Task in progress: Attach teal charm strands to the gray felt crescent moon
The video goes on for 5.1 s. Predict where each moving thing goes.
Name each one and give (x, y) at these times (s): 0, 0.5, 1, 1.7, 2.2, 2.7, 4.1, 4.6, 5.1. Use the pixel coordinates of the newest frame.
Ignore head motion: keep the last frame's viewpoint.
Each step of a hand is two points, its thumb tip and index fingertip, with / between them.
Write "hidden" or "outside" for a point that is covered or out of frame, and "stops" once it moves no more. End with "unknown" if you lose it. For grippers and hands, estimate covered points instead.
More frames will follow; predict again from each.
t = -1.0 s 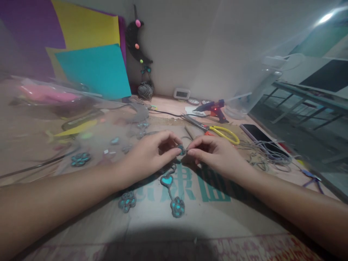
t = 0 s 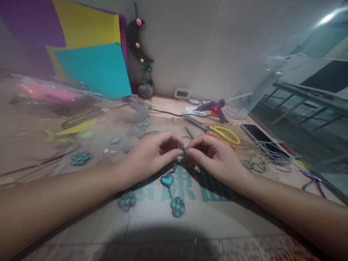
teal heart charm on twine: (182, 150) (182, 151) (182, 150) (182, 148) (179, 141) (179, 139) (184, 142) (182, 147) (183, 147)
long gray twine: hidden hidden (187, 151) (190, 152) (188, 144) (185, 147) hidden (184, 142) (187, 141)
left hand: (182, 151)/(182, 150) (181, 153)/(181, 152) (182, 152)/(185, 148) (180, 148)/(184, 143) (180, 144)/(175, 145) (178, 142)/(174, 142) (183, 146)/(178, 146) (180, 145)/(176, 150) (185, 144)/(180, 152)
right hand: (188, 151)/(188, 152) (186, 152)/(187, 156) (190, 147)/(187, 152) (216, 115)/(223, 119) (196, 141)/(200, 141) (187, 154)/(187, 159) (186, 147)/(186, 150) (185, 150)/(185, 155) (186, 149)/(186, 153)

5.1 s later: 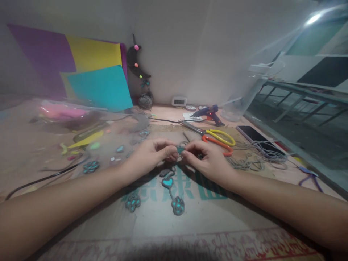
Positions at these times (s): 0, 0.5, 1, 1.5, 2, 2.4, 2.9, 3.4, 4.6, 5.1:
teal heart charm on twine: (180, 151) (182, 148) (182, 146) (182, 146) (183, 146) (181, 148) (179, 152) (179, 153) hidden (183, 159)
long gray twine: (183, 145) (179, 159) (178, 156) (178, 156) (178, 153) (180, 158) (185, 148) (186, 148) stops
left hand: (180, 148)/(178, 155) (163, 131)/(158, 146) (170, 140)/(170, 141) (168, 138)/(161, 150) (176, 149)/(169, 152) (179, 150)/(176, 155) (177, 151)/(176, 153) (177, 153)/(176, 155) (172, 142)/(165, 153) (126, 131)/(131, 133)
right hand: (183, 153)/(183, 157) (185, 152)/(187, 155) (185, 149)/(187, 153) (185, 149)/(187, 154) (185, 149)/(187, 153) (182, 154)/(186, 157) (182, 156)/(177, 141) (188, 147)/(184, 140) (193, 141)/(193, 150) (186, 147)/(180, 141)

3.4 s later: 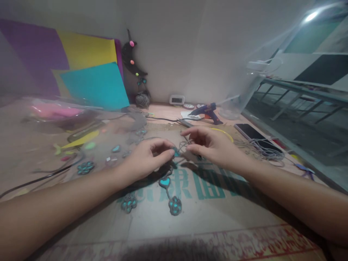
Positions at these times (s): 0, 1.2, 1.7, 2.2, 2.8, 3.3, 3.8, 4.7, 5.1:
teal heart charm on twine: (176, 152) hidden (181, 158) (181, 158) (181, 158) (181, 158) (181, 158) (179, 144) (171, 140)
long gray twine: (184, 146) (187, 148) (186, 148) (185, 148) (185, 148) (185, 148) (185, 148) (188, 139) (182, 133)
left hand: (174, 152)/(173, 154) (169, 141)/(161, 152) (122, 131)/(127, 133) (118, 131)/(124, 133) (110, 130)/(118, 130) unknown
right hand: (186, 146)/(181, 139) (190, 140)/(190, 148) (184, 145)/(178, 140) (192, 133)/(188, 133) (191, 135)/(188, 134) (190, 136)/(187, 134) (191, 135)/(187, 135) (185, 131)/(183, 134) (195, 125)/(192, 128)

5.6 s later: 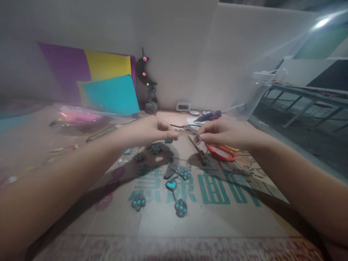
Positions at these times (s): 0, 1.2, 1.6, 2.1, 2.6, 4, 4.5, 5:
teal heart charm on twine: (169, 141) (173, 148) (167, 143) (163, 145) (147, 160) (176, 138) (172, 143) (174, 143)
gray wrapped crescent moon with dangling charms: (146, 126) (146, 126) (146, 126) (146, 126) (150, 126) (172, 94) (174, 93) (175, 91)
long gray twine: (186, 133) (185, 143) (181, 148) (173, 128) (167, 132) (178, 121) (176, 120) (178, 117)
left hand: (181, 136)/(171, 142) (181, 136)/(181, 142) (178, 128)/(180, 139) (148, 120)/(147, 124) (150, 133)/(149, 124) (171, 109)/(149, 69) unknown
right hand: (196, 140)/(198, 147) (203, 129)/(201, 131) (192, 140)/(186, 120) (173, 123)/(178, 130) (169, 129)/(174, 135) (180, 112)/(179, 116) (182, 111)/(181, 114) (188, 108)/(185, 114)

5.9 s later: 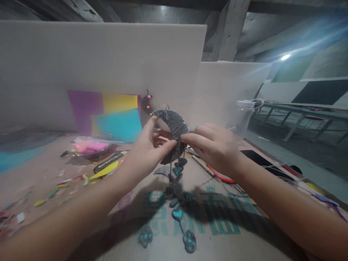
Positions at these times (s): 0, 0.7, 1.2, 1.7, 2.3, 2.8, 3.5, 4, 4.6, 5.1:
teal heart charm on twine: (177, 170) (172, 169) (170, 175) (169, 173) (169, 171) (160, 159) (168, 169) (169, 166) (177, 172) (173, 170)
gray wrapped crescent moon with dangling charms: (177, 127) (148, 168) stops
scissors with red and yellow handles: (214, 172) (214, 172) (214, 172) (212, 163) (212, 166) (211, 172) (206, 172) (212, 159) (214, 159) (214, 162)
long gray twine: (180, 146) (177, 149) (177, 153) (188, 175) (188, 174) (180, 156) (188, 173) (196, 181) (196, 181) hidden
left hand: (179, 139)/(168, 121) (179, 144)/(178, 149) (178, 153)/(174, 158) (176, 152)/(175, 159) (176, 151)/(172, 158) (168, 140)/(165, 142) (178, 151)/(176, 154) (177, 148)/(175, 150) (180, 151)/(176, 154) (177, 149)/(173, 151)
right hand: (189, 139)/(185, 142) (184, 143)/(181, 146) (185, 147)/(180, 142) (216, 167)/(207, 158) unknown

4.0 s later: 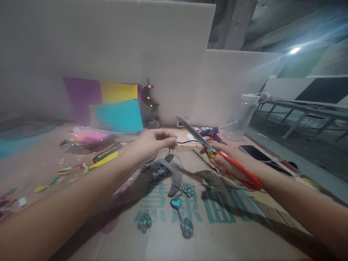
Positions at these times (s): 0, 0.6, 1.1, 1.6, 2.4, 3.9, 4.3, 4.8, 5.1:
teal heart charm on twine: (169, 158) (177, 163) (173, 162) (175, 158) hidden hidden (184, 165) stops
gray and teal flower charm: (188, 190) (188, 190) (188, 190) (188, 190) (188, 190) (187, 169) (188, 178) (192, 174) (191, 175)
left hand: (178, 140)/(175, 142) (181, 143)/(177, 146) (177, 141)/(174, 144) (180, 142)/(177, 143) (191, 177)/(193, 176) (187, 168)/(185, 174) (187, 167)/(184, 176) (192, 172)/(189, 180) (188, 174)/(185, 180)
right hand: (208, 155)/(202, 154) (216, 153)/(212, 145) (179, 159)/(179, 157) (190, 146)/(191, 148) (194, 168)/(190, 165) (197, 161)/(193, 162) (190, 177)/(191, 179) (199, 174)/(193, 175) (197, 170)/(193, 167)

